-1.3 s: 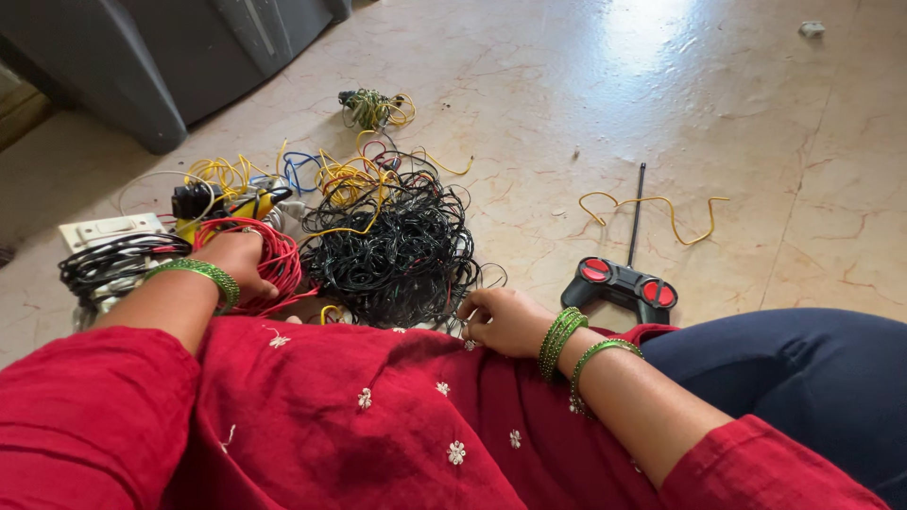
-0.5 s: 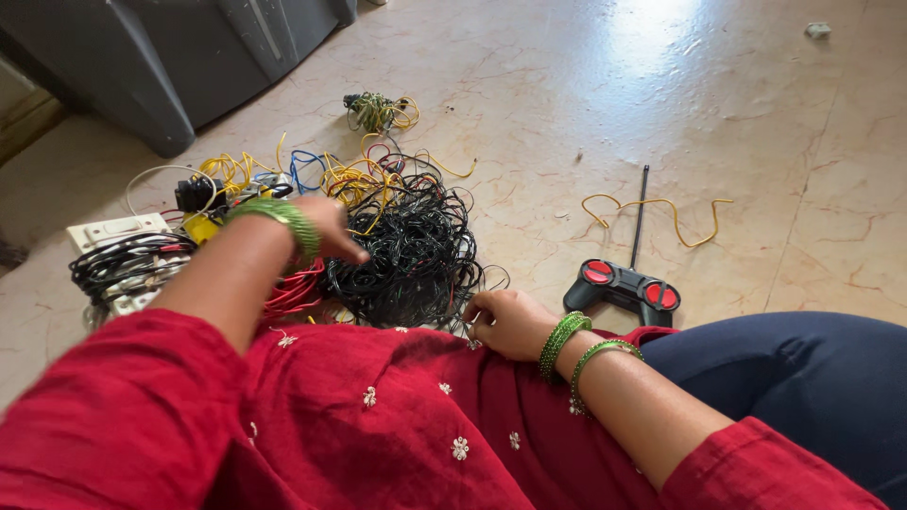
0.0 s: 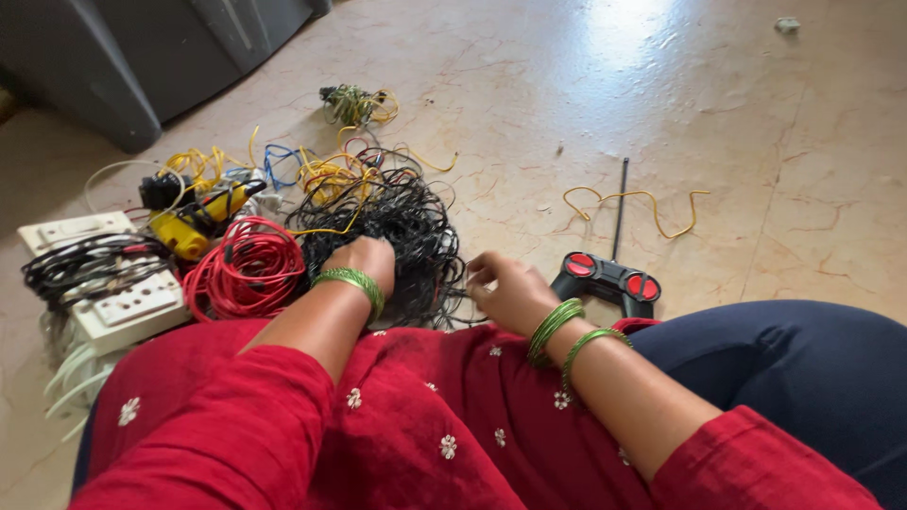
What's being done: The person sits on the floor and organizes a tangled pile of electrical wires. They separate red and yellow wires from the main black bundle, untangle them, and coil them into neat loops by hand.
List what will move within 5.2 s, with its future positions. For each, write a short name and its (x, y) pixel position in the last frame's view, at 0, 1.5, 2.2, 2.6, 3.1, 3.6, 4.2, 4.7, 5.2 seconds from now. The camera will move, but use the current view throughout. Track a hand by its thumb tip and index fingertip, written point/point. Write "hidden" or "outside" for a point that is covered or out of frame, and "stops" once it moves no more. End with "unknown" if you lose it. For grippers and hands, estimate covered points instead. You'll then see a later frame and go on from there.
tangled black wire bundle: (390, 241) (521, 218) (490, 235) (483, 238) (463, 242) (473, 244) (461, 240) (448, 268) (459, 274)
long looped yellow wire: (329, 177) (329, 177) (329, 177) (329, 177) (329, 177) (329, 177) (329, 177) (260, 167) (281, 138)
short red and yellow wire pair: hidden (354, 222) (354, 222) (354, 222) (354, 222) (354, 222) (354, 222) (354, 222) (325, 239)
left hand: (374, 270)/(376, 260) (444, 238)/(451, 232) (349, 208)/(370, 201) (465, 303)/(452, 211) (333, 165)/(338, 167) (402, 240)/(413, 225) (341, 205)/(314, 162) (290, 199)/(245, 127) (310, 179)/(283, 160)
right hand: (470, 284)/(472, 270) (480, 238)/(477, 230) (512, 287)/(520, 249) (519, 246)/(511, 243) (542, 213)/(542, 184) (532, 228)/(533, 190) (487, 301)/(479, 256) (475, 338)/(475, 291) (485, 345)/(488, 297)

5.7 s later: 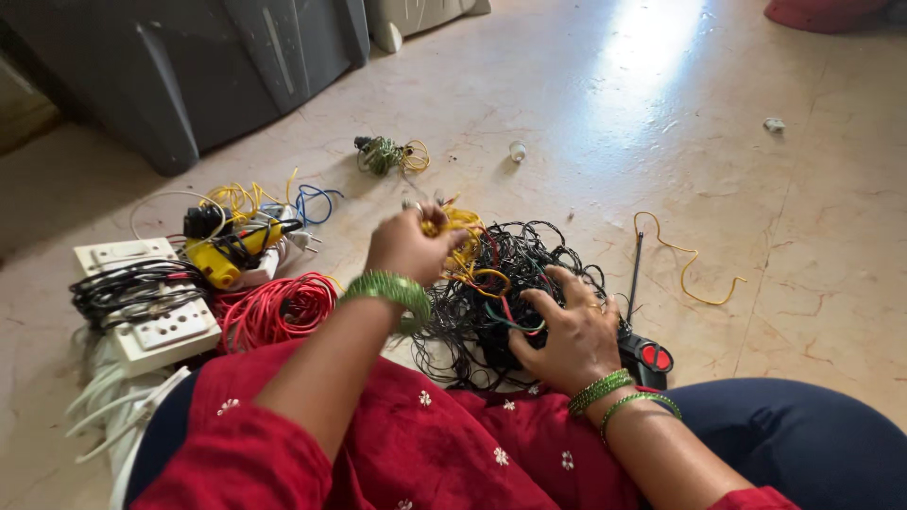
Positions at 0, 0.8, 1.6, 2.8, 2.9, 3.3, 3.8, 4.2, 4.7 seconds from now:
tangled black wire bundle: (510, 295) (497, 258) stops
long looped yellow wire: (456, 234) (466, 284) (503, 234) (495, 282) (484, 284) (484, 284) (484, 284) (470, 287) (475, 291)
short red and yellow wire pair: (492, 269) (481, 250) (375, 283) (438, 246) (414, 242) (390, 229) (452, 260) (469, 253) (473, 224)
left hand: (462, 234)/(441, 231) (457, 265)/(444, 271) (276, 219)/(290, 219) (401, 235)/(395, 235) (371, 217)/(361, 213) (355, 205)/(371, 187) (455, 270)/(464, 240) (461, 254)/(453, 243) (463, 276)/(447, 285)
right hand: (516, 339)/(525, 293) (493, 305)/(511, 233) (552, 227)/(551, 224) (584, 210)/(552, 215) (559, 233)/(539, 238) (511, 271)/(507, 246) (494, 266)/(496, 222) (487, 270)/(482, 267) (524, 244)/(509, 231)

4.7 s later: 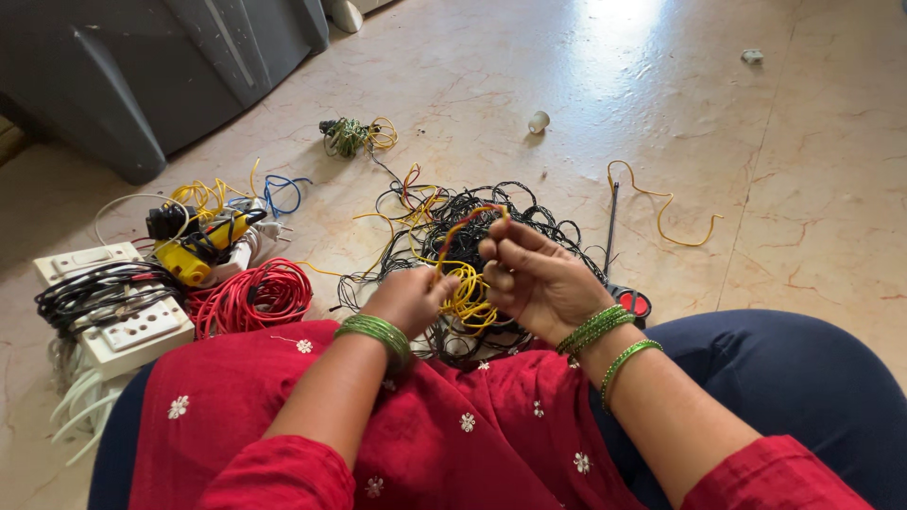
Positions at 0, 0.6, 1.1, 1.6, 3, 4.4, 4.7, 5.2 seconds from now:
short red and yellow wire pair: (461, 227) (506, 249) (441, 234) (434, 237) (446, 245) (438, 243) (446, 250) (363, 214)
left hand: (455, 279)/(440, 288) (481, 281)/(469, 279) (428, 221)/(404, 217) (400, 228)/(391, 227) (412, 239)/(428, 222) (460, 234)/(459, 279) (473, 243)/(464, 285) (393, 201)/(376, 249)
right hand: (511, 245)/(496, 232) (540, 216)/(542, 205) (476, 260)/(466, 246) (477, 266)/(484, 260) (474, 264)/(478, 256) (456, 277)/(443, 260) (456, 281)/(454, 277) (458, 277)/(458, 272)

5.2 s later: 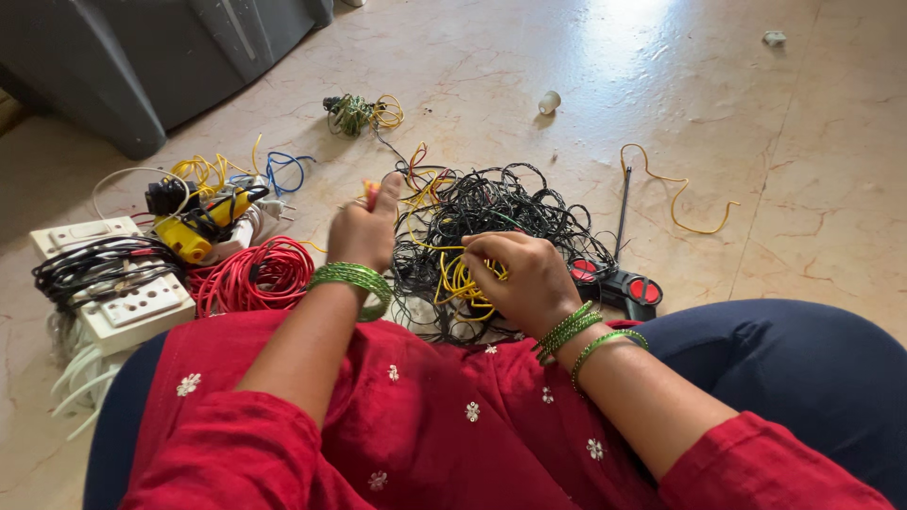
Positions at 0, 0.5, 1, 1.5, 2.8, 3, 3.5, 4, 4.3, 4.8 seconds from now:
long looped yellow wire: (466, 278) (470, 278) (468, 279) (470, 282) (455, 297) (453, 292) (461, 317) (460, 316) (452, 294) (451, 309)
short red and yellow wire pair: (370, 193) hidden hidden hidden (192, 265) stops
left hand: (401, 180)/(383, 230) (247, 254)/(202, 244) (257, 243)/(202, 227) (368, 247)/(347, 247) (408, 293)/(448, 238) (410, 272)/(432, 260) (455, 261)/(438, 248) (447, 270)/(425, 259) (415, 231)/(418, 216) (409, 234)/(401, 205)
right hand: (467, 258)/(468, 254) (475, 266)/(476, 259) (473, 274)/(475, 270) (491, 266)/(487, 261) (484, 294)/(462, 273) (484, 291)/(461, 277) (484, 242)/(506, 205) (516, 248)/(518, 230) (491, 259)/(488, 251) (516, 206)/(500, 200)

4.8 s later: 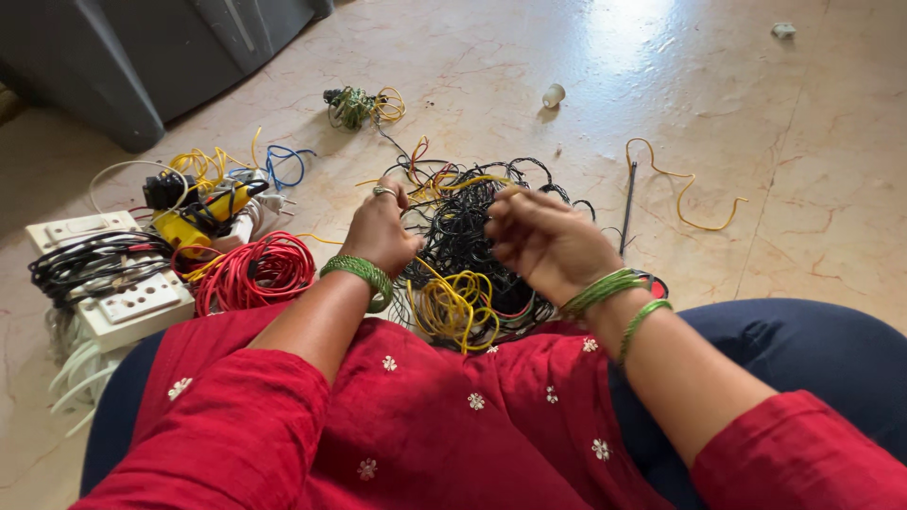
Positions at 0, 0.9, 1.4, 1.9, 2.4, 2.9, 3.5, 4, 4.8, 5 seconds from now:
long looped yellow wire: (453, 305) (428, 300) (412, 279) (436, 320) (431, 294) (436, 286) (412, 219) (455, 221) (390, 202) (383, 215)
left hand: (410, 232)/(403, 203) (459, 241)/(458, 236) (436, 207)/(434, 207) (477, 277)/(475, 260) (444, 247)/(436, 245) (464, 246)/(448, 258) (363, 179)/(372, 193) (301, 197)/(273, 196) (364, 221)/(378, 219) (334, 218)/(346, 208)
right hand: (517, 204)/(502, 199) (509, 232)/(501, 232) (502, 228)/(481, 241) (524, 201)/(510, 197) (482, 257)/(480, 242) (492, 227)/(497, 243) (513, 212)/(518, 218) (559, 203)/(556, 216) (564, 178)/(554, 193) (619, 176)/(601, 190)

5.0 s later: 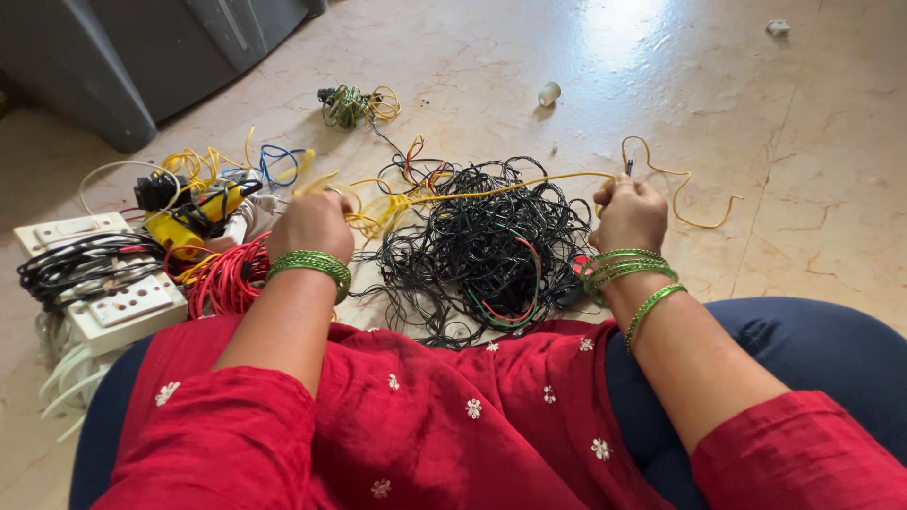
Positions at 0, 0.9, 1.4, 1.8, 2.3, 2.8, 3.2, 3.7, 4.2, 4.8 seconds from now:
long looped yellow wire: (380, 213) (385, 209) (422, 244) (396, 230) (411, 226) (432, 279) (456, 259) (453, 272) (353, 187) (242, 193)
left hand: (330, 216)/(342, 206) (447, 233)/(433, 226) (451, 229)/(445, 240) (471, 274)/(473, 253) (466, 272)/(469, 265) (465, 233)/(434, 248) (447, 291)/(456, 268) (414, 245)/(453, 232) (318, 187)/(317, 189) (203, 189)/(207, 196)
right hand: (619, 175)/(600, 189) (490, 224)/(487, 236) (494, 228)/(483, 243) (515, 197)/(493, 189) (482, 259)/(472, 243) (493, 230)/(483, 250) (528, 190)/(500, 181) (486, 248)/(487, 234) (553, 209)/(568, 221) (609, 195)/(601, 212)

